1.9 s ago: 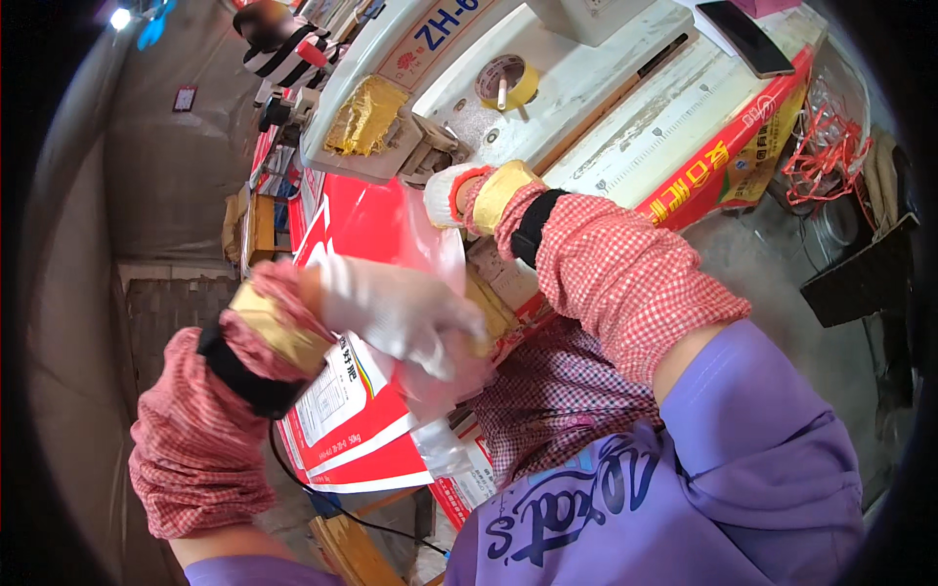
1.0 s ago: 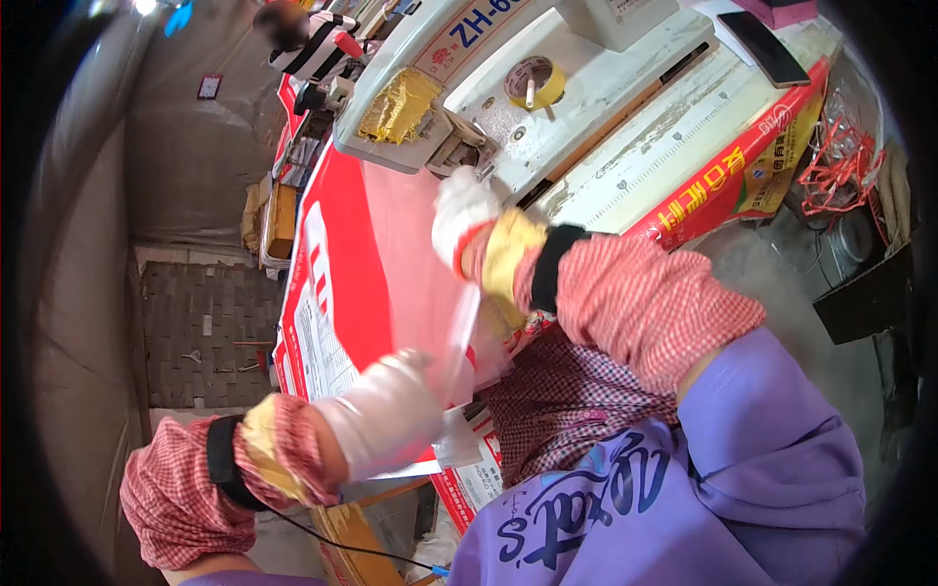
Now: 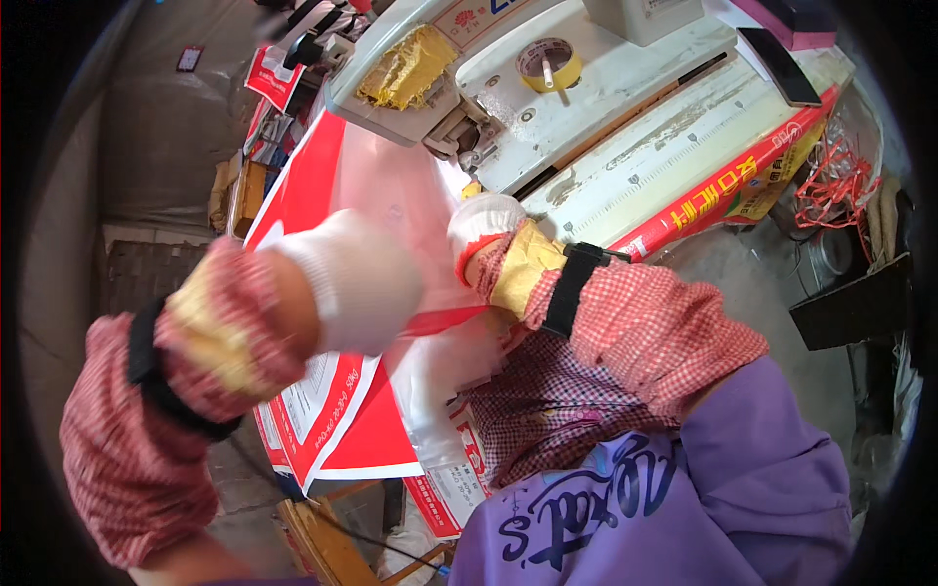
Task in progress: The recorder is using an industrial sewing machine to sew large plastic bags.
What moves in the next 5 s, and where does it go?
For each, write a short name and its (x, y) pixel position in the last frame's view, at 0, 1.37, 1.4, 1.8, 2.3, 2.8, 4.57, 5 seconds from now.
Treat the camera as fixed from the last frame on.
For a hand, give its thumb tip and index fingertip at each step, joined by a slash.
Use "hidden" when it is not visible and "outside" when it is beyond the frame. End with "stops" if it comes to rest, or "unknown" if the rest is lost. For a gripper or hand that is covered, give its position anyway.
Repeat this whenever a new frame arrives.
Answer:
red and white LUXI bag with clear liner: (352, 220) (334, 243) (334, 244) (369, 266) (357, 249) (340, 266) (334, 282) (341, 278)
left hand: (370, 337)/(359, 326) (508, 386)/(499, 379) (500, 375)/(493, 368) (332, 245)/(336, 239) (480, 230)/(488, 230) (459, 344)/(465, 283) (421, 247)/(410, 235) (436, 300)/(419, 248)
right hand: (473, 234)/(474, 228) (441, 245)/(446, 237) (441, 243)/(447, 236) (463, 223)/(467, 220) (473, 209)/(479, 204) (480, 226)/(478, 198) (522, 340)/(517, 327) (450, 284)/(457, 259)

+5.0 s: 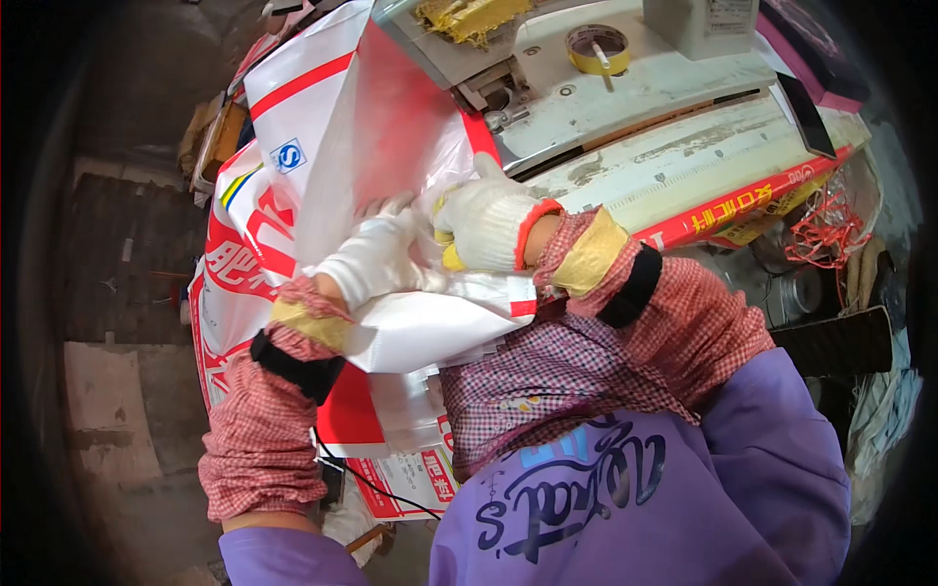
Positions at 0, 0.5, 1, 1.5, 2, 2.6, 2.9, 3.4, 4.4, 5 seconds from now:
red and white LUXI bag with clear liner: (330, 220) (326, 229) (320, 229) (326, 221) (314, 207) (318, 194) (279, 185) (264, 195) (261, 243) (383, 400)
left hand: (430, 262)/(423, 202) (412, 234)/(416, 231) (417, 258)/(417, 253) (459, 207)/(465, 196) (425, 161)/(449, 161) (503, 232)/(497, 226) (441, 135)/(437, 136) (102, 368)/(90, 333) (134, 357)/(117, 338) (239, 465)/(234, 454)
right hand: (454, 246)/(464, 222) (486, 246)/(471, 194) (474, 238)/(477, 220) (502, 223)/(524, 207) (499, 256)/(490, 258) (495, 201)/(499, 211) (484, 197)/(484, 211) (390, 170)/(388, 163) (425, 350)/(419, 339) unknown

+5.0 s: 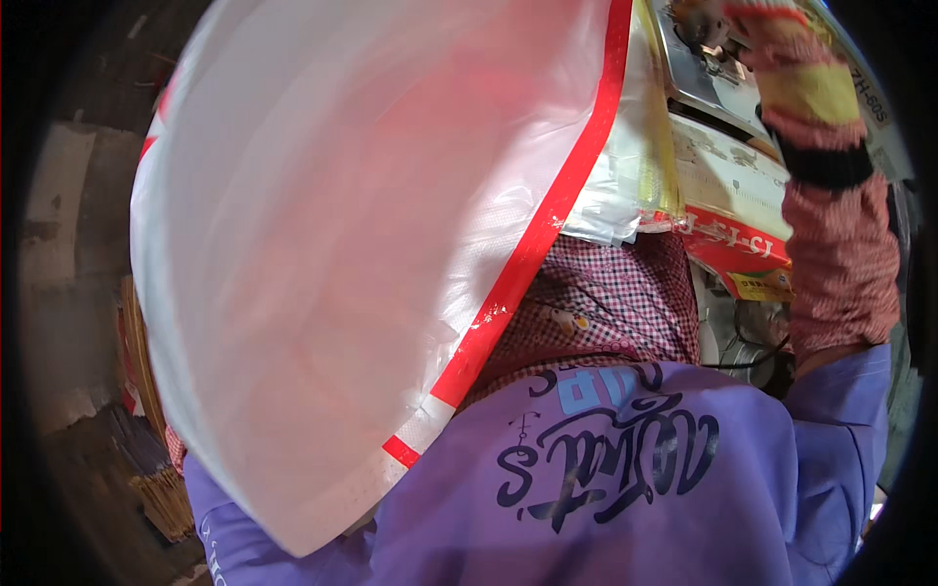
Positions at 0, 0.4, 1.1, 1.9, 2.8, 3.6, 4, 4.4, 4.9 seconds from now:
red and white LUXI bag with clear liner: (352, 249) (400, 209) (340, 237) (315, 283) (326, 357) (357, 374) stops
red and white LUXI bag with clear liner: (500, 231) (500, 231) (500, 231) (500, 231) (500, 231) (241, 138) (316, 59) (300, 56) (256, 55)
left hand: (154, 277)/(152, 259) (165, 255)/(162, 254) (313, 406)/(345, 389) (356, 432)/(363, 422) (428, 440)/(430, 440) (357, 386)/(339, 384) (456, 201)/(441, 177) (420, 152)/(411, 147) (217, 96)/(219, 97)

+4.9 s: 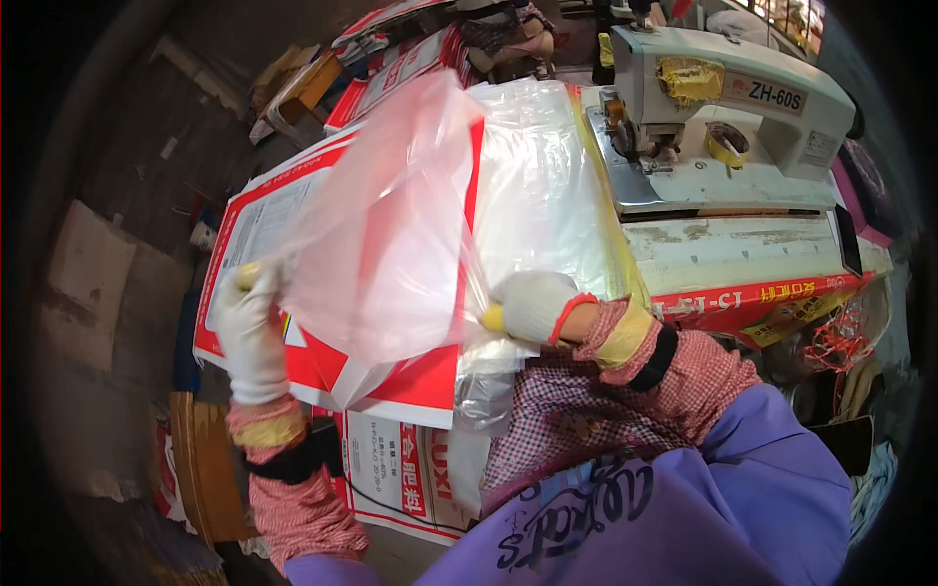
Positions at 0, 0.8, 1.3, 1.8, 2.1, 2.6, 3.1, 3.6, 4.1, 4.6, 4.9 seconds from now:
red and white LUXI bag with clear liner: (344, 264) (355, 241) (353, 313) (341, 228) (452, 220) (459, 240) (430, 281) (583, 292) (568, 289) (524, 222) (543, 240)
left hand: (303, 268)/(303, 267) (393, 347)/(400, 341) (440, 136)/(445, 133) outside outside outside (521, 15)/(511, 15) (594, 129)/(604, 125) (578, 162)/(585, 159) (550, 43)/(550, 36) (614, 131)/(609, 124)
right hand: (486, 309)/(497, 299) (441, 150)/(426, 153) (378, 252)/(368, 236) (458, 433)/(453, 419) (574, 316)/(570, 296) (628, 275)/(631, 240) (588, 232)/(562, 230) (701, 349)/(691, 334) (689, 390)/(685, 384) (622, 198)/(619, 183) (611, 192)/(611, 192)

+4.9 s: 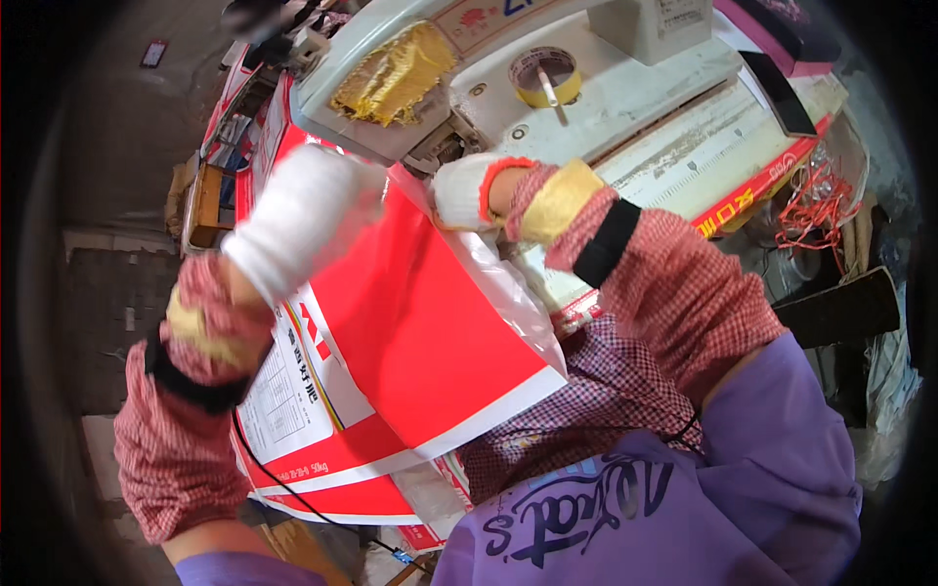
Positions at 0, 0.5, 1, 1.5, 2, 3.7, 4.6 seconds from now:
red and white LUXI bag with clear liner: (403, 315) (406, 362) (362, 352) (349, 325) (355, 347) (280, 246) (223, 432)
left hand: (367, 207)/(360, 200) (482, 344)/(437, 349) (472, 507)/(482, 483) (487, 488)/(480, 478) (480, 521)/(470, 518) (443, 250)/(441, 245) (274, 495)/(288, 470)
right hand: (447, 217)/(453, 209) (454, 215)/(455, 203) (469, 285)/(467, 280) (449, 257)/(459, 247) (463, 262)/(471, 258) (439, 211)/(434, 218) (317, 489)/(344, 468)

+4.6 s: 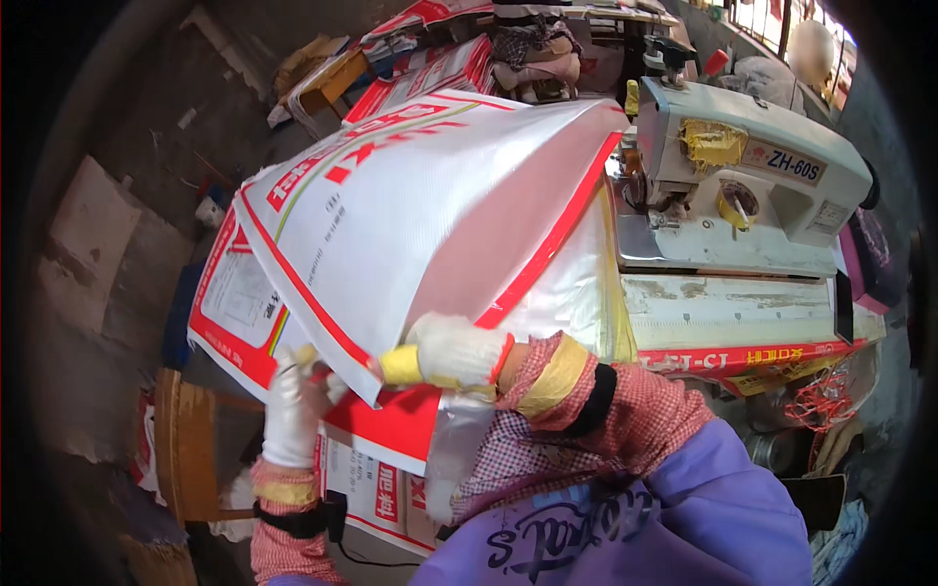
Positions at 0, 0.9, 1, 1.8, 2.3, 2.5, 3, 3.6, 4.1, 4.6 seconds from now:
red and white LUXI bag with clear liner: (410, 220) (337, 477) (343, 481) (401, 457) (404, 480) stops
red and white LUXI bag with clear liner: (264, 308) (264, 308) (264, 308) (264, 308) (343, 320) (337, 310) (348, 286) (361, 290) (370, 342) (370, 331)
left hand: (296, 345)/(321, 335) outside outside (463, 563)/(456, 562) (300, 446)/(298, 435) (416, 382)/(396, 354) (353, 308)/(356, 311) (382, 498)/(383, 497) (480, 212)/(489, 197) (473, 189)/(467, 182)
right hand: (377, 368)/(407, 368) (420, 425)/(438, 422) (418, 426)/(431, 419) (528, 346)/(490, 355) (451, 334)/(455, 340) (439, 338)/(440, 342) (460, 328)/(469, 322) (491, 161)/(488, 170) (417, 286)/(409, 266) (413, 274)/(411, 282)

